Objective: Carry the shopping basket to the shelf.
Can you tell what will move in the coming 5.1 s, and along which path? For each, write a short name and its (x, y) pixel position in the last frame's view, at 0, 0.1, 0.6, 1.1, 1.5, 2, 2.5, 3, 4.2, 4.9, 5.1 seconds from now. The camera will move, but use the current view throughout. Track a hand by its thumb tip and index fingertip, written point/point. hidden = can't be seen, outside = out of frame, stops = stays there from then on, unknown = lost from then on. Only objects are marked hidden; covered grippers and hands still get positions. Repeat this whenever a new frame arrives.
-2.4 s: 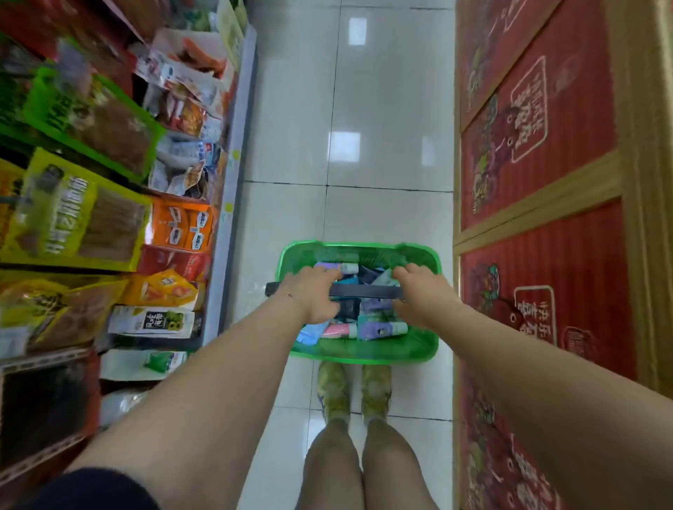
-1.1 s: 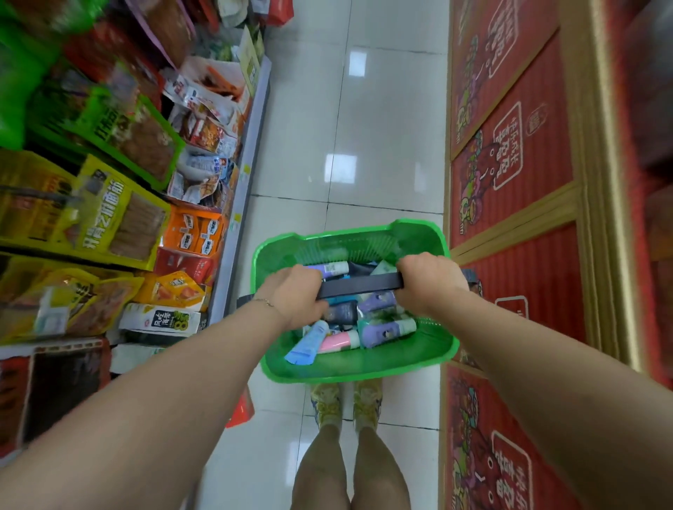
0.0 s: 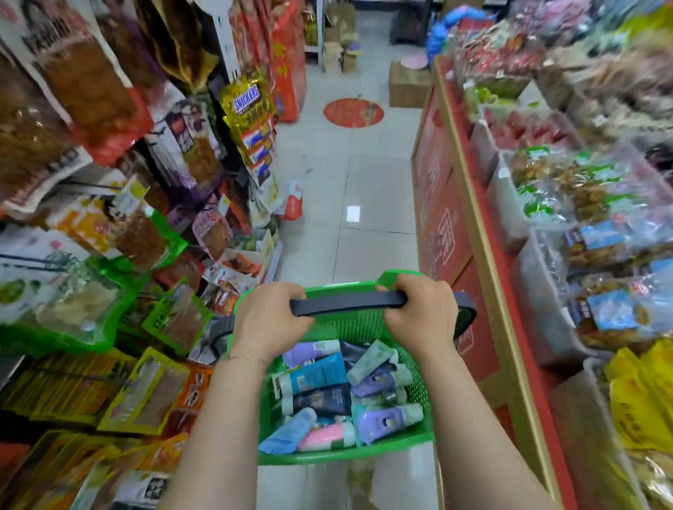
green plastic shopping basket: (342, 373) (354, 339) (378, 219) (375, 141) (378, 104) (380, 54) (370, 29) (372, 15) outside outside outside
left hand: (307, 316)/(298, 319) (315, 285)/(308, 285) (346, 177)/(354, 169) (356, 106)/(363, 103) (361, 81)/(370, 78) (360, 41)/(367, 37) (356, 17)/(361, 14) (358, 5)/(362, 4) outside outside outside
right hand: (386, 292)/(407, 305) (393, 267)/(414, 283) (415, 178)/(425, 180) (419, 113)/(419, 107) (415, 87)/(415, 81) (405, 37)/(405, 34) (393, 19)/(393, 12) (389, 6)/(390, 5) outside outside outside

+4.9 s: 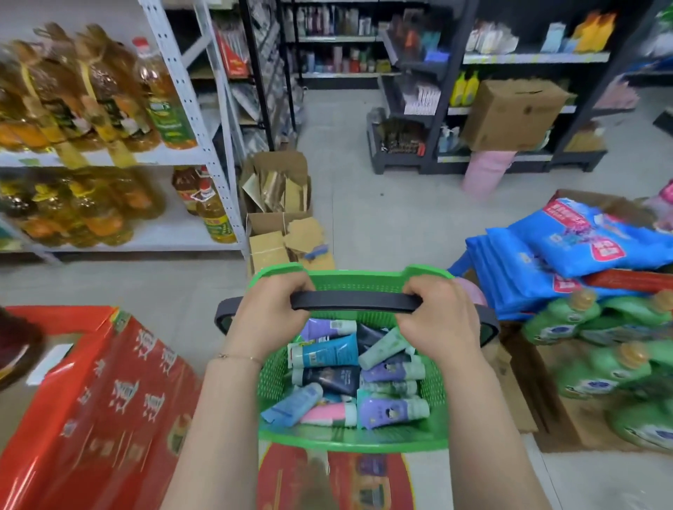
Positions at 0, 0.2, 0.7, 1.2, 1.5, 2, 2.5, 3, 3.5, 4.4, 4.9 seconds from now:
green plastic shopping basket: (352, 363) (356, 304) (366, 212) (391, 153) (405, 127) (424, 99) (454, 85) (500, 55) (529, 41) (554, 40) (547, 41)
left hand: (296, 308)/(309, 302) (309, 234)/(320, 228) (340, 127)/(348, 122) (375, 82)/(381, 76) (391, 65)/(398, 58) (421, 39)/(425, 34) (457, 24)/(461, 20) outside outside outside outside
right hand: (411, 311)/(412, 310) (405, 237)/(402, 234) (408, 136)/(406, 133) (425, 86)/(425, 85) (437, 68)/(438, 66) (458, 45)/(458, 44) (493, 32)/(493, 28) outside outside outside outside

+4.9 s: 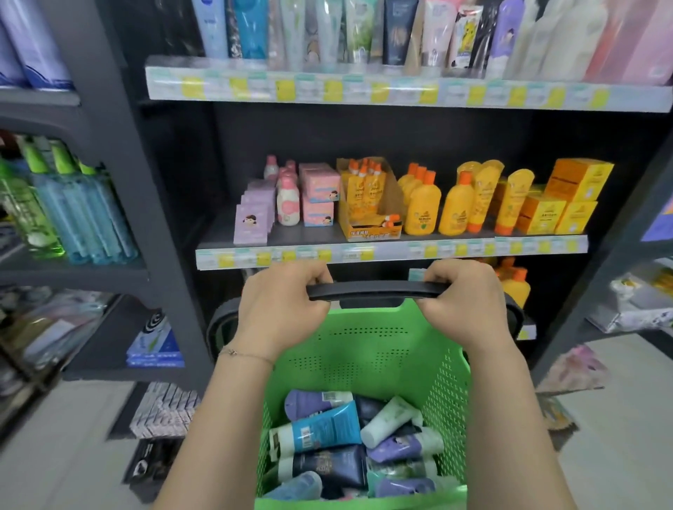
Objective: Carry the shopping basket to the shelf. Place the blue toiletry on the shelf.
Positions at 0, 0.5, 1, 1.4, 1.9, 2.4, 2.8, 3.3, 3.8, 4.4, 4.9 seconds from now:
green plastic shopping basket: (361, 415) (366, 412) (370, 422) (368, 427) (359, 432) (361, 426) (361, 412) stops
teal-blue tube with white cap: (320, 431) (320, 431) (320, 431) (320, 431) (320, 431) (320, 431) (320, 431) (320, 431) (320, 431) (325, 441) (337, 447)
left hand: (318, 296)/(327, 292) (327, 286)/(331, 278) (335, 315)/(332, 310) (332, 333)/(334, 329) (386, 447)/(334, 418) (374, 466)/(348, 468) (374, 426)/(353, 430) (359, 368)/(341, 368) (328, 422)/(323, 419) (321, 446)/(315, 448) (333, 440)/(348, 433)
right hand: (425, 299)/(426, 295) (419, 286)/(424, 287) (426, 315)/(443, 315) (439, 331)/(452, 335) (402, 457)/(459, 428) (402, 457)/(419, 445) (402, 430)/(422, 429) (367, 371)/(378, 361) (359, 387)/(365, 373) (353, 376)/(354, 365) (355, 371)/(356, 366)

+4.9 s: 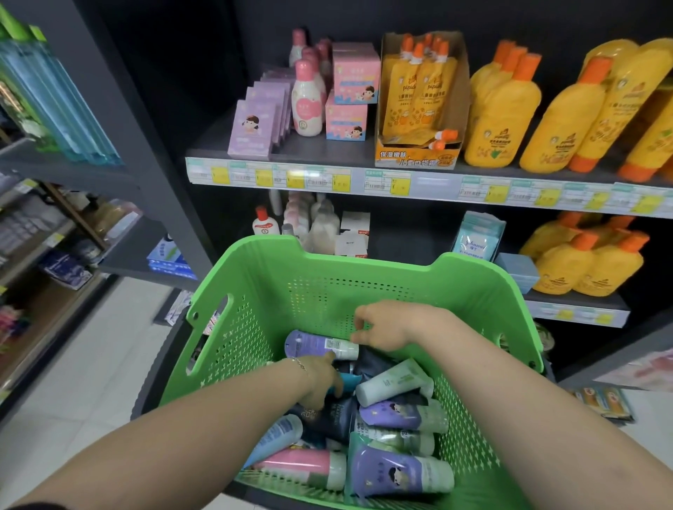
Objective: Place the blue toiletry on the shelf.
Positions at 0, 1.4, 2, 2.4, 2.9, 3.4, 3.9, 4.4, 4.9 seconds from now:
teal-blue tube with white cap: (342, 384) (362, 286) (333, 247) (328, 184) outside outside outside outside outside
left hand: (318, 395)/(340, 388) (372, 315)/(359, 276) (328, 248)/(334, 225) (319, 171)/(332, 143) (341, 60)/(313, 18) outside outside outside outside
right hand: (350, 335)/(357, 326) (355, 264)/(382, 290) (341, 265)/(346, 230) (331, 204)/(341, 173) (342, 17)/outside outside outside outside outside

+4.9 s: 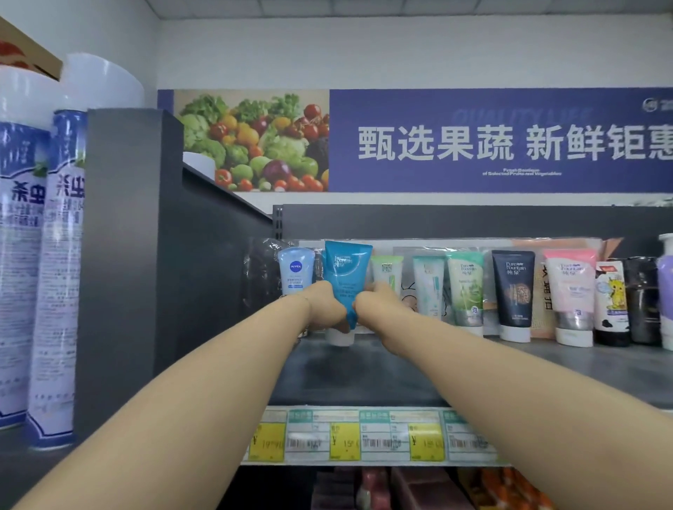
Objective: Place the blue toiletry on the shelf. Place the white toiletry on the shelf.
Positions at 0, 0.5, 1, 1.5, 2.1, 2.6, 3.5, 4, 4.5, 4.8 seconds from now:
left hand: (347, 322)/(345, 310) (356, 345)/(347, 327) (344, 304)/(345, 285) (433, 413)/(412, 366) outside outside unknown
right hand: (351, 309)/(350, 299) (351, 318)/(354, 302) (359, 290)/(359, 275) (424, 398)/(440, 391) outside outside unknown

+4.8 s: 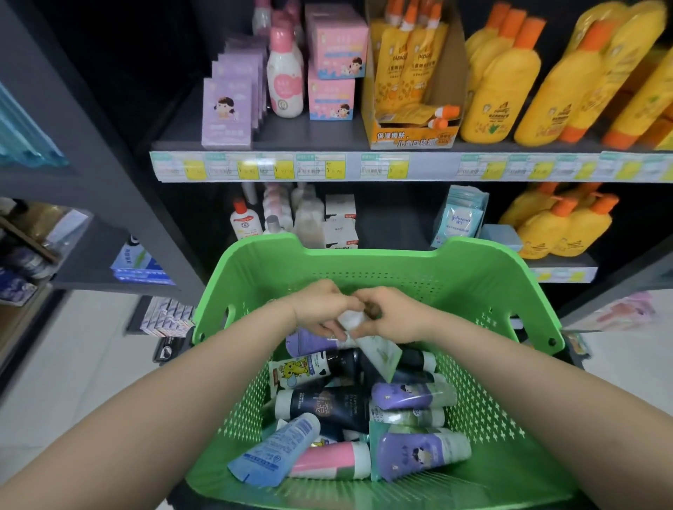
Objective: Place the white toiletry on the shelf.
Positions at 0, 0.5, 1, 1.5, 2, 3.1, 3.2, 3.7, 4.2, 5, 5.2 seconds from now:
white tube with pale green end: (373, 344) (369, 303) (365, 216) (323, 109) outside hidden outside outside outside outside outside
left hand: (364, 308)/(352, 319) (346, 279)/(344, 282) (357, 221)/(354, 217) (305, 148)/(306, 155) (293, 33)/(281, 47) outside outside outside outside outside outside
right hand: (350, 335)/(352, 318) (365, 308)/(363, 290) (384, 203)/(367, 189) (403, 44)/(405, 24) (301, 26)/(289, 0) outside outside outside outside outside outside

